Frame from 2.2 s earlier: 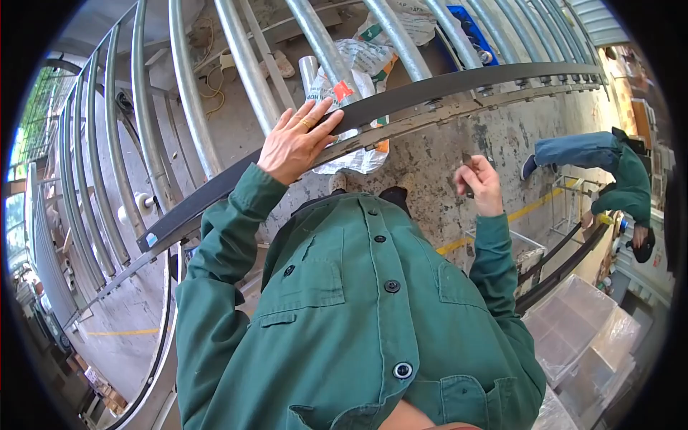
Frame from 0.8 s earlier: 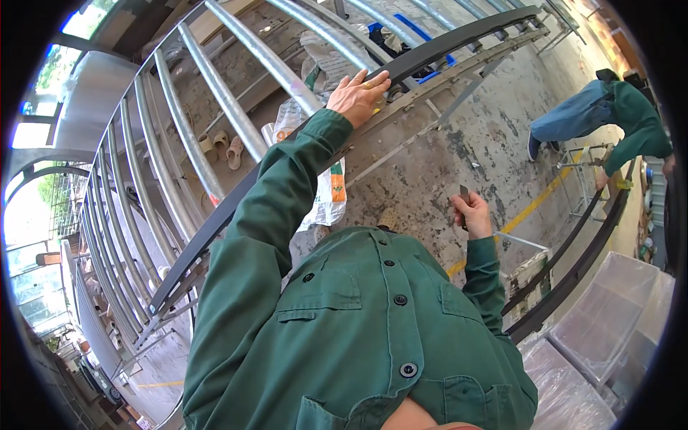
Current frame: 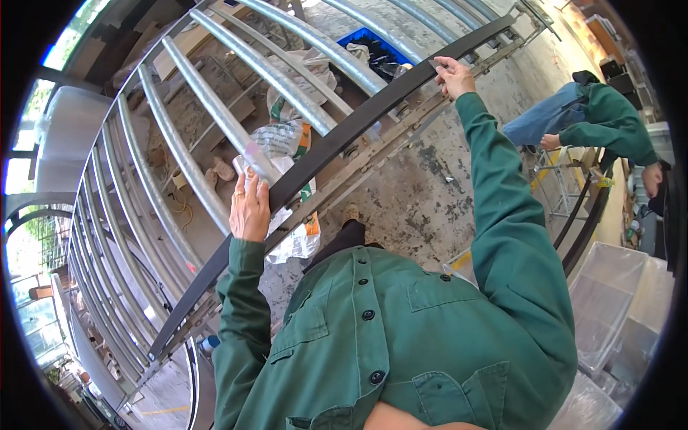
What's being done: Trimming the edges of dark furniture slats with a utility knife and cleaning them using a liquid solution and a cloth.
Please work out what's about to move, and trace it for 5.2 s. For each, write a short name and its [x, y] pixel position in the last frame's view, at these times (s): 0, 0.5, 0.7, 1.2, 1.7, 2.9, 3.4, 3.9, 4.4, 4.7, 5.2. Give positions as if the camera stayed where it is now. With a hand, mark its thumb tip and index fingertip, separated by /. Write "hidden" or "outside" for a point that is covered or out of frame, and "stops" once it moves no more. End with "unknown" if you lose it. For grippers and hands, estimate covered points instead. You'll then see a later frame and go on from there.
long dark furniture slat: [306, 168] [318, 170] [324, 166] [322, 170] [323, 173] hidden [311, 176] [365, 125] [403, 85] [398, 91] [394, 95]
small utility knife blade: [435, 66] [438, 61] [428, 68] [440, 63] [442, 63] [388, 101] [421, 112] [457, 127] [508, 67] [510, 30] [504, 21]
right hand: [437, 67]/[434, 59] [441, 64]/[437, 55] [434, 70]/[429, 60] [442, 67]/[438, 57] [445, 65]/[439, 56] [402, 98]/[396, 86] [340, 180]/[321, 171] [457, 132]/[453, 136] [511, 66]/[506, 68] [511, 30]/[509, 30] [507, 22]/[504, 18]

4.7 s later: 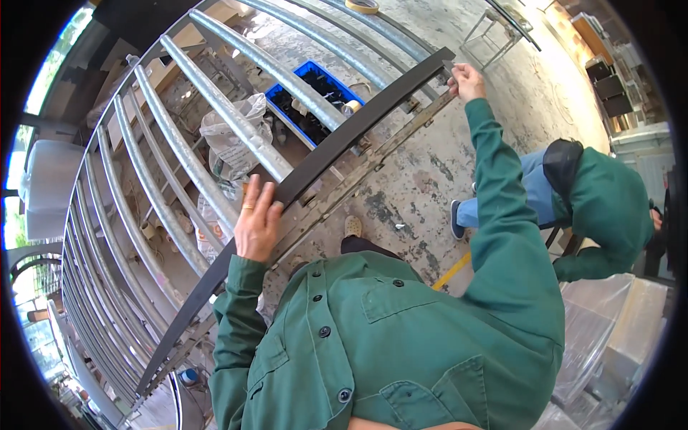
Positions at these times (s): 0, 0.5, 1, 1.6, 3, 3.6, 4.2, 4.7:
small utility knife blade: [448, 68] [446, 51] [442, 53] [440, 55] [439, 56] [426, 63] [431, 59] [405, 76]
left hand: [276, 208]/[269, 187] [252, 191]/[240, 189] [249, 193]/[243, 190] [249, 193]/[244, 191] [252, 194]/[253, 201] stops
right hand: [449, 68]/[448, 67] [450, 52]/[445, 46] [447, 54]/[443, 48] [446, 55]/[441, 49] [443, 58]/[438, 53] [429, 64]/[425, 58] [434, 61]/[430, 56] [413, 76]/[408, 69]

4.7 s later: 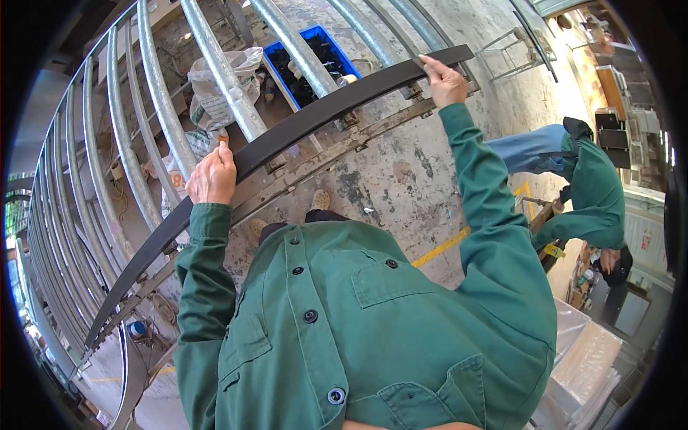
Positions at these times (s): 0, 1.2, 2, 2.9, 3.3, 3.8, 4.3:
long dark furniture slat: [274, 141] [271, 144] [267, 142] [402, 72] [432, 61] [354, 85] [366, 98]
small utility knife blade: [419, 63] [403, 71] [337, 100] [429, 155] [446, 187] [419, 70] [458, 75]
left hand: [222, 145]/[223, 157] [226, 141]/[226, 157] [229, 139]/[229, 151] [360, 101]/[393, 83] [409, 86]/[424, 71] [357, 105]/[352, 73] [361, 118]/[364, 82]
right hand: [428, 66]/[425, 57] [408, 73]/[406, 64] [348, 104]/[340, 93] [425, 160]/[417, 157] [434, 186]/[430, 188] [409, 67]/[420, 76] [448, 68]/[453, 77]

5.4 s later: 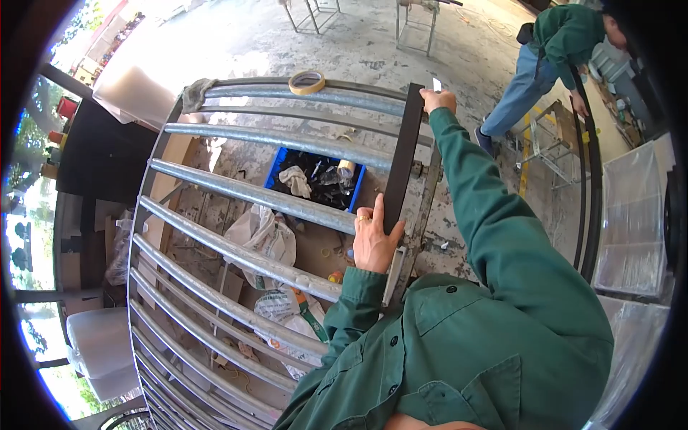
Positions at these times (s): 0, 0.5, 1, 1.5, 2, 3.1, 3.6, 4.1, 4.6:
long dark furniture slat: [396, 193] [395, 193] [393, 183] [390, 163] [325, 410] [321, 418] [321, 418] [320, 418] outside
small utility knife blade: [436, 85] [433, 121] [402, 247] [453, 227] [471, 211] hidden hidden hidden hidden
left hand: [400, 225]/[379, 194] [402, 224]/[379, 195] [390, 207]/[376, 193] [389, 206]/[396, 182] [444, 230]/[434, 231] [308, 418]/[310, 419] [296, 419]/[309, 428] [296, 419]/[311, 425] outside
right hand: [422, 92]/[429, 97] [414, 123]/[419, 128] [396, 268]/[399, 265] [441, 237]/[438, 235] [462, 216]/[458, 222] [365, 296]/[345, 298] [367, 294]/[345, 295] [368, 296]/[348, 296] [388, 308]/[367, 310]

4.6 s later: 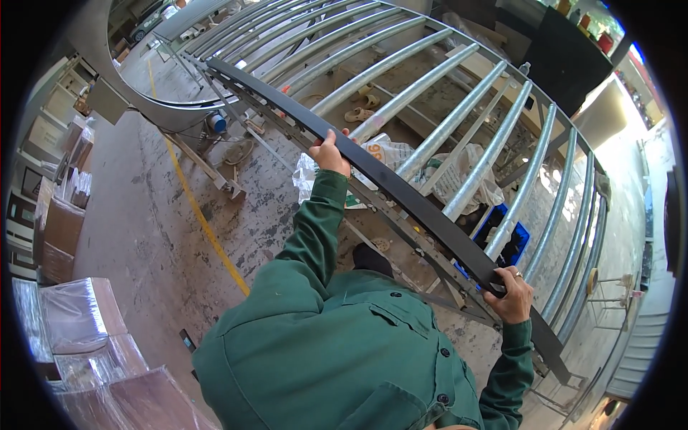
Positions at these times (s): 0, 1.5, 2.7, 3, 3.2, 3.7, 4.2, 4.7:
long dark furniture slat: [376, 172] [308, 122] [424, 196] [425, 202] [431, 210] [477, 250] [468, 255] [461, 254]
left hand: [327, 130]/[327, 130] [308, 95]/[312, 81] [343, 129]/[346, 131] [344, 136]/[344, 140] [345, 137]/[340, 147] [424, 204]/[439, 187] [436, 211]/[443, 202] [431, 205]/[430, 195]
right hand: [489, 290]/[499, 274] [411, 333]/[410, 328] [503, 286]/[512, 267] [495, 285]/[503, 269] [493, 284]/[502, 268] [526, 282]/[527, 281] [540, 395]/[535, 406] [560, 374]/[565, 368]

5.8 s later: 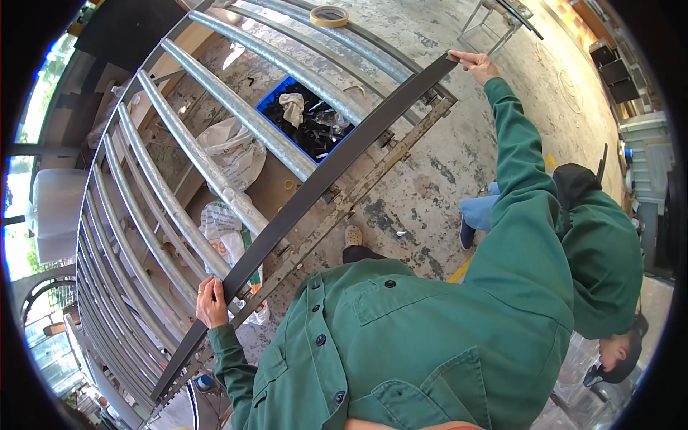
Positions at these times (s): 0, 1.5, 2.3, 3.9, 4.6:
long dark furniture slat: [274, 233] [254, 258] [244, 270] [217, 310] [203, 326]
small utility knife blade: [453, 58] [414, 96] [343, 159] [273, 237] [222, 297]
left hand: [217, 282]/[215, 280] [222, 280]/[220, 280] [225, 277]/[221, 276] [172, 337]/[182, 340] [175, 333]/[180, 332]
right hand: [459, 60]/[449, 52] [424, 100]/[415, 88] [360, 164]/[343, 150] [289, 242]/[270, 231] [237, 303]/[219, 292]

